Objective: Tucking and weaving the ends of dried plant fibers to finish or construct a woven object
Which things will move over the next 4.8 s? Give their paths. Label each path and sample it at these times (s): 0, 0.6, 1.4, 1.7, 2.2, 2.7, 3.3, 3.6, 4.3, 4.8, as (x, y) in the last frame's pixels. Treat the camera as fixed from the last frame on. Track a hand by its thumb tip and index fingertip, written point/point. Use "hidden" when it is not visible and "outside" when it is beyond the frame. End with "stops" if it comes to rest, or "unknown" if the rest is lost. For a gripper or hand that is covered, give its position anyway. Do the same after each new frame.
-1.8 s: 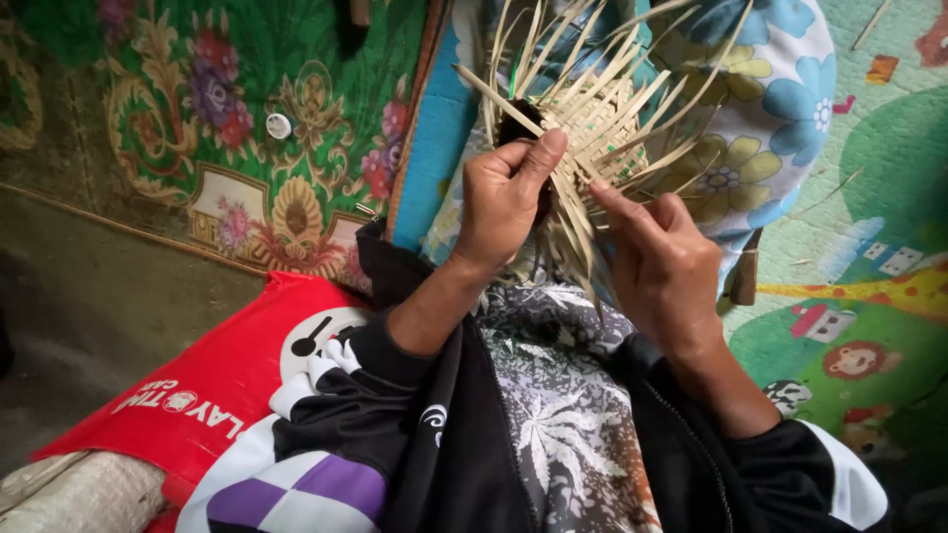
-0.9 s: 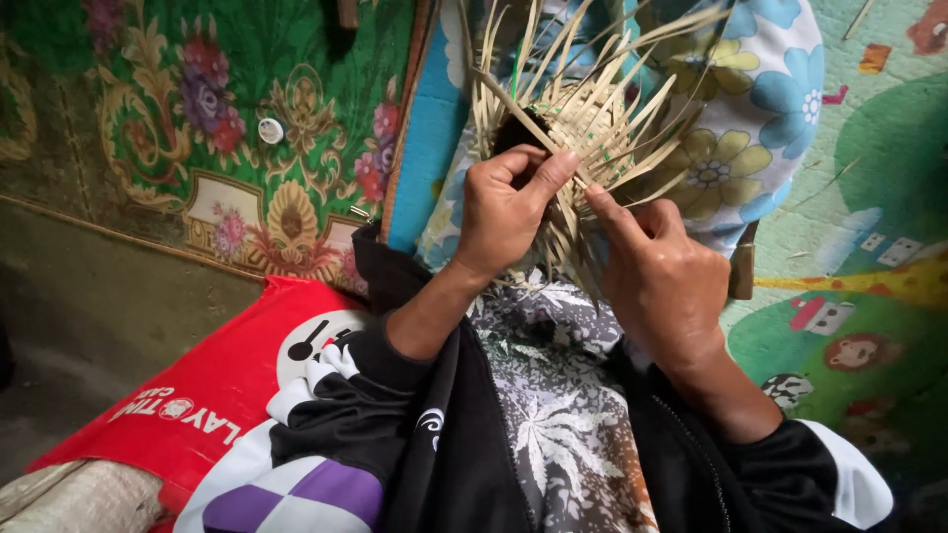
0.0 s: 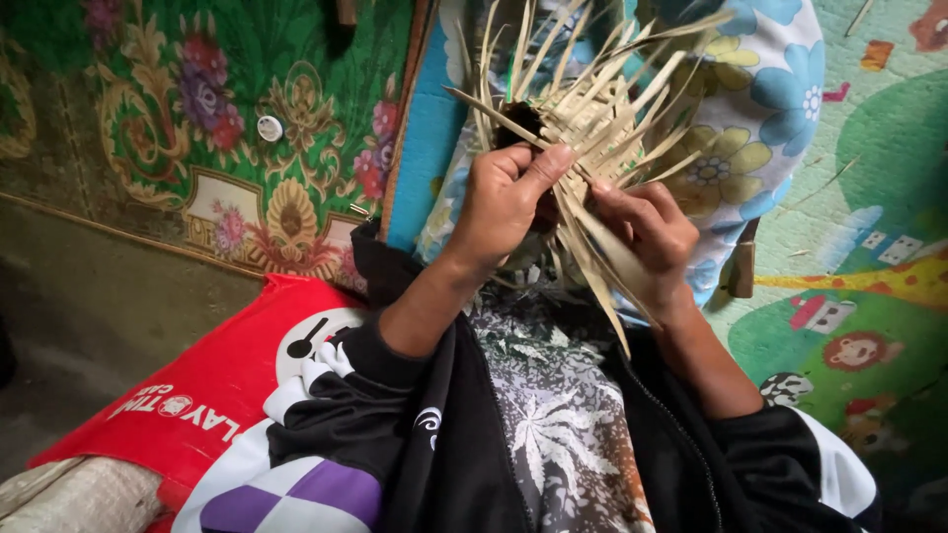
small woven straw basket with loose fiber ends: (575, 133) (565, 124) (588, 112) (585, 108) (580, 115) (582, 121) (572, 128) stops
left hand: (567, 147)/(553, 195) (564, 153)/(558, 160) (569, 142)/(577, 133) (602, 183)/(585, 170) (550, 161)/(565, 112) (566, 202)/(539, 149) (573, 143)/(593, 175) (562, 156)/(568, 226) (568, 158)/(573, 228) (567, 162)/(579, 231)
right hand: (596, 200)/(591, 192) (596, 190)/(596, 185) (640, 155)/(660, 140) (655, 125)/(669, 104) (684, 139)/(676, 149) (699, 142)/(693, 152) (689, 151)/(690, 166) (672, 163)/(672, 177) (678, 174)/(681, 180) (669, 160)/(672, 171)

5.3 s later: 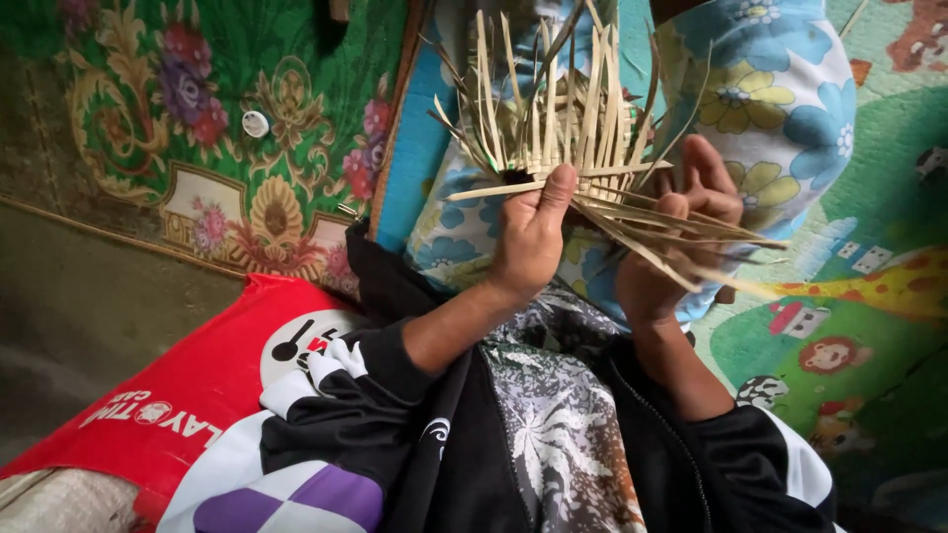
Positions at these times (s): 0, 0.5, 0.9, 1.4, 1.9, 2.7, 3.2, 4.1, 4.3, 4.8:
small woven straw basket with loose fiber ends: (575, 145) (577, 146) (580, 147) (577, 150) (565, 150) (554, 145) stops
left hand: (565, 160)/(576, 234) (573, 186)/(594, 211) (569, 182)/(593, 199) (597, 196)/(617, 199) (584, 228)/(597, 223) (540, 196)/(533, 204) (529, 180)/(505, 194) (525, 178)/(501, 195) (528, 179)/(506, 190) (522, 178)/(507, 190)
right hand: (678, 189)/(684, 200) (649, 197)/(665, 202) (663, 171)/(658, 182) (661, 162)/(654, 178) (638, 168)/(639, 181) (611, 166)/(614, 178) (606, 156)/(608, 164) (602, 162)/(608, 173) stops

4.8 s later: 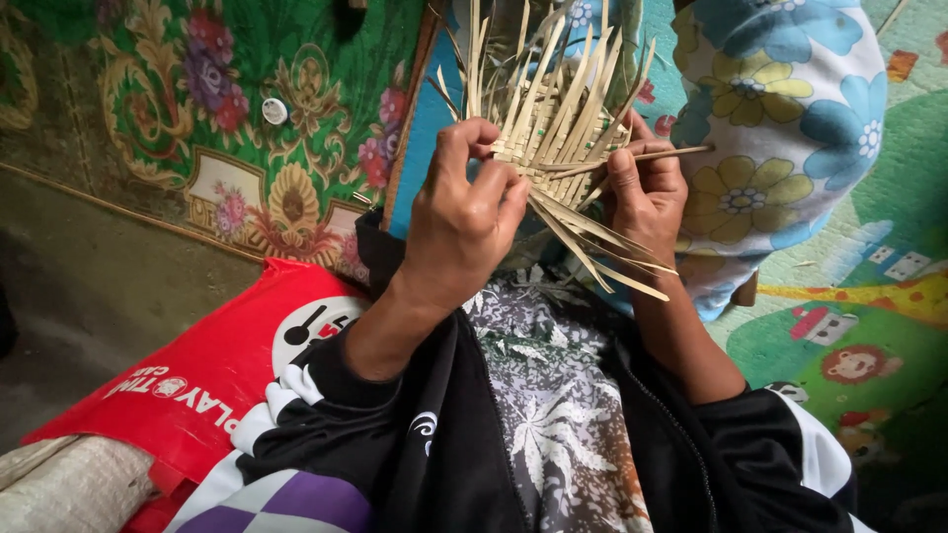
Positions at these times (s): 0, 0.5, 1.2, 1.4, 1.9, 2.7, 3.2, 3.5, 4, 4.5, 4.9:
small woven straw basket with loose fiber ends: (554, 133) (552, 135) (553, 133) (554, 133) (549, 133) (549, 134) (541, 136) (540, 135) (539, 133) (540, 136) (537, 141)
left hand: (525, 172)/(509, 184) (529, 177)/(512, 185) (529, 171)/(514, 184) (528, 173)/(514, 184) (522, 159)/(506, 171) (556, 200)/(521, 174) (517, 156)/(509, 164) (529, 167)/(523, 170) (525, 161)/(514, 172) (515, 167)/(514, 168) (503, 158)/(482, 161)
right hand: (613, 151)/(619, 166) (611, 154)/(616, 163) (606, 154)/(612, 161) (607, 154)/(613, 161) (611, 153)/(614, 162) (613, 149)/(618, 158) (604, 161)/(609, 172) (605, 168)/(609, 177) (605, 165)/(608, 175) (609, 163)/(610, 174) (633, 184)/(642, 185)

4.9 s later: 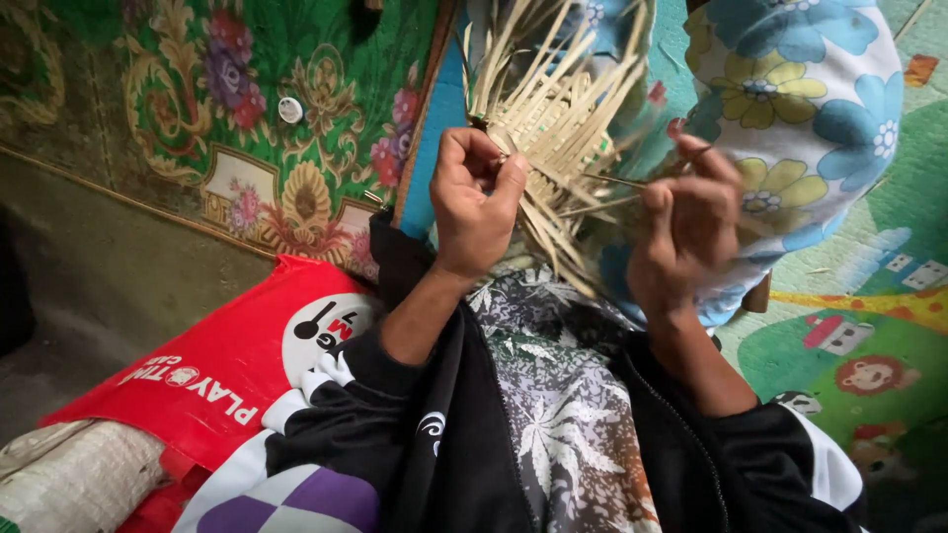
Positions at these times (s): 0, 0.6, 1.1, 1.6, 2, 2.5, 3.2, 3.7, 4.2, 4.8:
small woven straw basket with loose fiber ends: (551, 136) (578, 178) (572, 161) (572, 171) (574, 178) (570, 178) (575, 145) (573, 153) (579, 143) (562, 140)
left hand: (516, 153)/(496, 155) (541, 197)/(599, 115) (561, 192)/(537, 192) (580, 194)/(561, 188) (580, 192)/(560, 190) (572, 193)/(562, 189) (571, 209)/(587, 177) (590, 209)/(593, 199) (580, 177)/(579, 166) (586, 174)/(547, 195)
right hand: (647, 181)/(657, 182) (613, 166)/(621, 157) (603, 150)/(609, 150) (597, 172)/(596, 183) (596, 178)/(589, 189) (596, 178)/(593, 185) (642, 167)/(621, 175) (612, 186)/(623, 178) (579, 237)/(598, 232) (562, 225)/(574, 246)

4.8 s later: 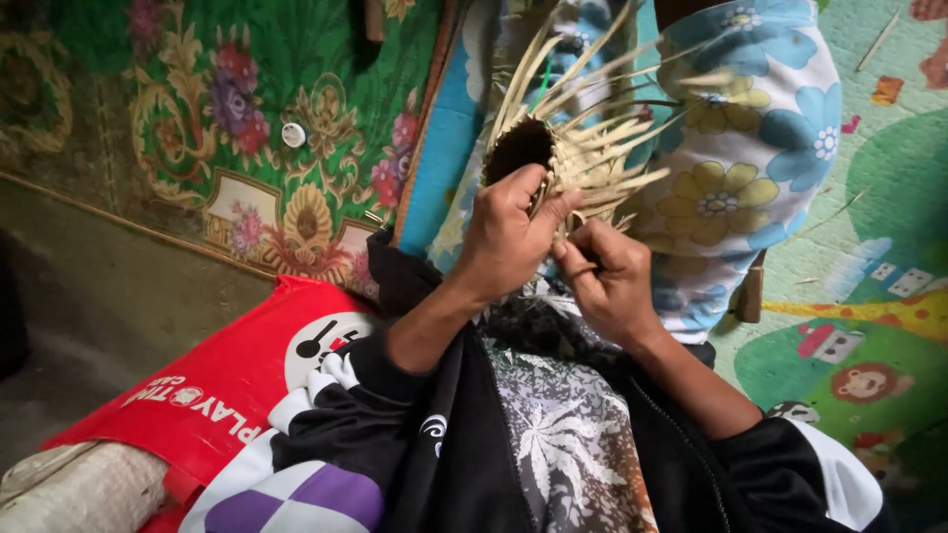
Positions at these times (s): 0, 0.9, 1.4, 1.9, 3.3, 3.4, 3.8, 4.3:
small woven straw basket with loose fiber ends: (555, 163) (563, 159) (560, 158) (560, 155) (543, 133) (546, 127) (550, 139) (550, 135)
left hand: (578, 192)/(544, 212) (562, 173)/(545, 210) (496, 147)/(549, 151) (522, 158)/(534, 185) (488, 127)/(507, 139) (495, 140)/(506, 139) (527, 181)/(532, 156) (518, 140)/(526, 156)
right hand: (558, 241)/(569, 262) (549, 278)/(563, 294) (588, 244)/(583, 245) (545, 249)/(560, 278) (527, 301)/(530, 314) (524, 299)/(531, 308) (578, 310)/(579, 305) (684, 281)/(692, 271)

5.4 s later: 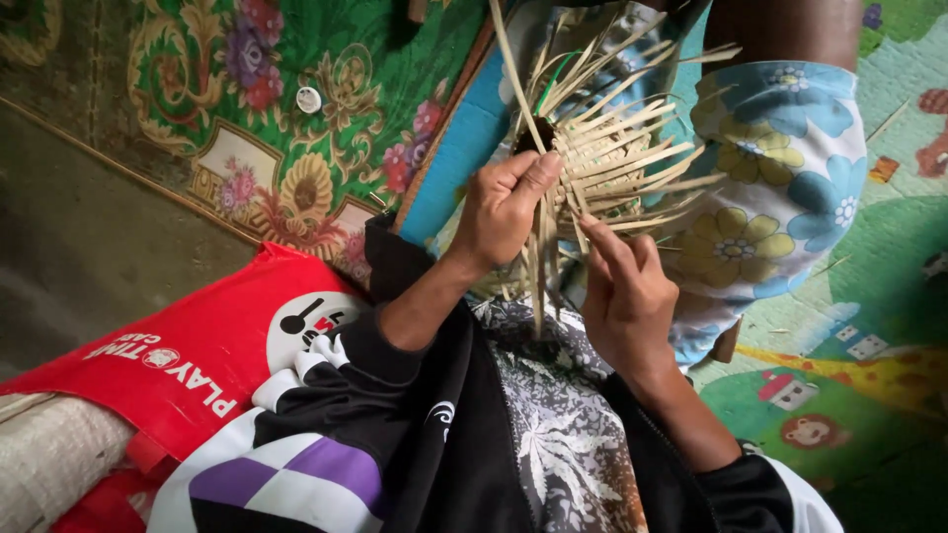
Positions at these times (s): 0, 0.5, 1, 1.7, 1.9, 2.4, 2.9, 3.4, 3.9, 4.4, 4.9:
small woven straw basket with loose fiber ends: (585, 163) (588, 170) (591, 177) (594, 182) (593, 180) (594, 183) (590, 188) (587, 192) (596, 198) (601, 208) (589, 200)
left hand: (552, 155)/(549, 201) (568, 164)/(559, 213) (591, 192)/(571, 231) (588, 177)/(570, 229) (589, 179)/(573, 233) (589, 200)/(572, 222) (595, 195)/(589, 221) (591, 210)/(573, 239) (603, 220)/(595, 238) (597, 215)/(609, 212) (579, 236)/(571, 229)
right hand: (600, 251)/(583, 226) (609, 251)/(578, 217) (626, 258)/(588, 222) (607, 235)/(607, 260) (610, 244)/(606, 252) (588, 258)/(596, 228) (585, 273)/(592, 230) (602, 246)/(603, 235) (617, 239)/(608, 236) (633, 253)/(621, 240) (584, 244)/(583, 233)

